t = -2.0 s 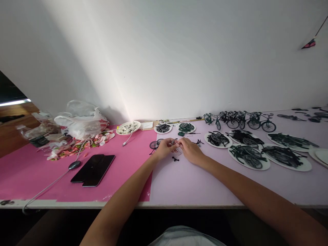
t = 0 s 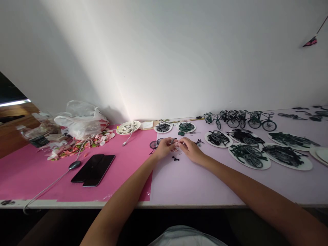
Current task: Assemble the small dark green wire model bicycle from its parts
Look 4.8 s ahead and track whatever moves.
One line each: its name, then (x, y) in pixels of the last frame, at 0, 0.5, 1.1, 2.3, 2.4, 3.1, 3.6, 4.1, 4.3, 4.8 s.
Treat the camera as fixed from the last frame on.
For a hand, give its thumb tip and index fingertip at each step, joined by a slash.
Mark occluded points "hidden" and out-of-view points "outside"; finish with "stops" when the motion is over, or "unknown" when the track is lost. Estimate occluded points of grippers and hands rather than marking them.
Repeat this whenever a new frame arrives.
left hand: (180, 144)/(178, 144) (178, 141)/(179, 143) (175, 138)/(177, 144) (178, 141)/(176, 143) (178, 141)/(177, 143) (179, 143)/(177, 142) (180, 142)/(179, 140) (177, 139)/(182, 142) stops

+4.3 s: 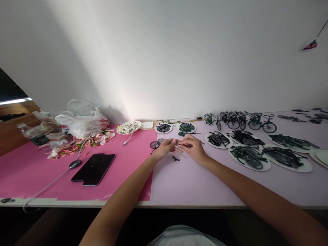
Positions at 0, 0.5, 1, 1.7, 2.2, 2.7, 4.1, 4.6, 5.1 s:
left hand: (178, 140)/(182, 143) (178, 139)/(182, 144) (178, 139)/(182, 144) (181, 141)/(182, 146) (182, 143)/(182, 147) (182, 143)/(181, 149) stops

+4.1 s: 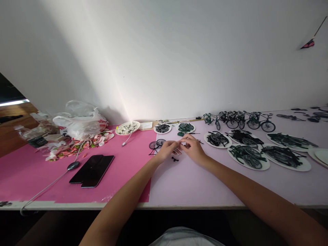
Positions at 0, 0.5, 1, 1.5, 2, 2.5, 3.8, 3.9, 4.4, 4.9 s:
left hand: (181, 142)/(181, 149) (180, 142)/(179, 149) (178, 144)/(179, 150) (179, 144)/(176, 148) (181, 142)/(178, 150) (182, 142)/(177, 150) (178, 142)/(178, 140) (178, 141)/(178, 139) (178, 137)/(178, 143) (178, 138)/(176, 145)

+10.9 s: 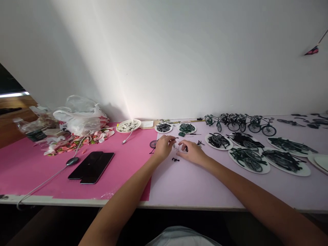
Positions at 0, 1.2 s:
small metal bicycle crank and chain part: (176, 139) (178, 146)
left hand: (174, 140)/(176, 140) (175, 148)/(178, 147)

